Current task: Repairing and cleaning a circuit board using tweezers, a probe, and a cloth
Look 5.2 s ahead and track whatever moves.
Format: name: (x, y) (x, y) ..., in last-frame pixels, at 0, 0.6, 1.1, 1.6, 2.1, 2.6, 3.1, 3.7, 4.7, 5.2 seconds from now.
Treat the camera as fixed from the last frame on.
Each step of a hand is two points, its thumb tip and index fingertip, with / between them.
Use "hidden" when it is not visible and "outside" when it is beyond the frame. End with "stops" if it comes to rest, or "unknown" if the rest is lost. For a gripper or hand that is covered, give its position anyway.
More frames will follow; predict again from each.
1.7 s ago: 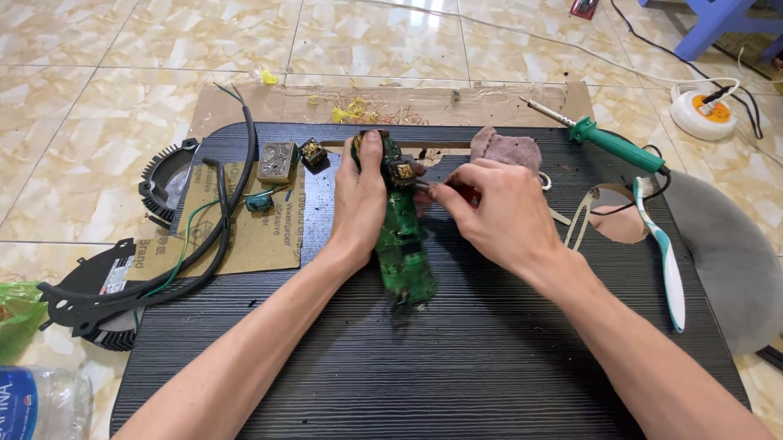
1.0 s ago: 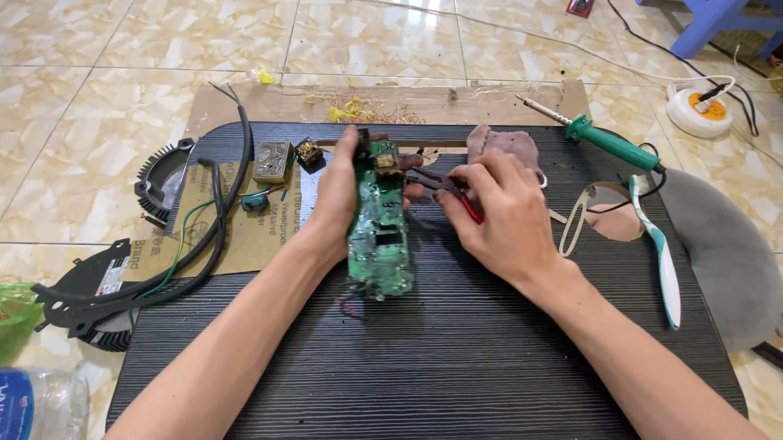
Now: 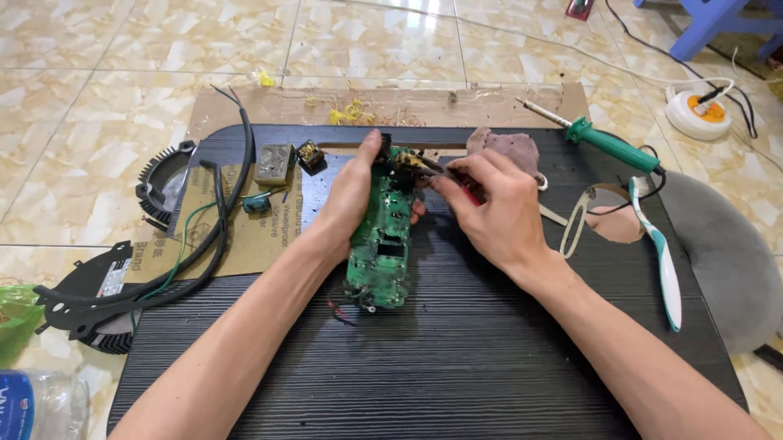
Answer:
green circuit board: (383, 232) (381, 224) (384, 222) (397, 197) (347, 225) (337, 217) (341, 231) (345, 231) (361, 234) (360, 234)
red-handled pliers: (448, 175) (486, 169) (481, 171) (485, 196) (405, 177) (406, 177) (385, 183) (431, 180) (499, 154) (498, 174)
pinkish-brown cloth: (507, 150) (507, 150) (507, 150) (507, 150) (507, 150) (507, 150) (507, 150) (507, 150) (507, 150) (588, 183)
small black and yellow transformer: (405, 164) (449, 160) (440, 164) (443, 186) hidden hidden hidden hidden hidden hidden
left hand: (378, 133)/(406, 162) (355, 129)/(403, 155) (352, 129)/(402, 149) (386, 109)/(425, 136) (309, 129)/(366, 152) (283, 130)/(342, 143) (290, 149)/(330, 161) (282, 150)/(327, 161) (329, 139)/(376, 163) (330, 140)/(373, 165)
right hand: (434, 178)/(450, 169) (479, 177)/(490, 167) (475, 180)/(487, 164) (469, 199)/(483, 184) (405, 185)/(409, 168) (406, 185)/(406, 165) (396, 193)/(384, 175) (433, 192)/(426, 171) (495, 169)/(502, 147) (497, 191)/(523, 171)

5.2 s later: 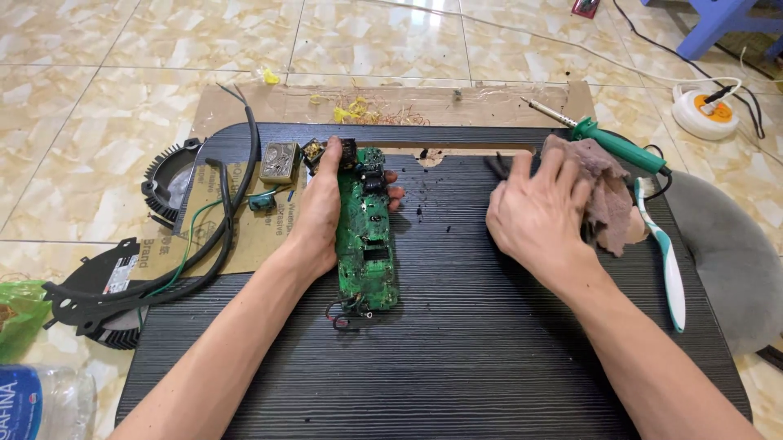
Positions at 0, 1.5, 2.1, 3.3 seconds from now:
red-handled pliers: (504, 174) (514, 188) stops
pinkish-brown cloth: (596, 183) (395, 182) (409, 163) (454, 185)
left hand: (336, 139)/(379, 163) (311, 136)/(363, 156) (321, 139)/(374, 164) (353, 134)/(398, 165)
right hand: (502, 190)/(528, 171) (405, 191)/(378, 187) (426, 168)/(404, 146) (530, 177)/(512, 165)

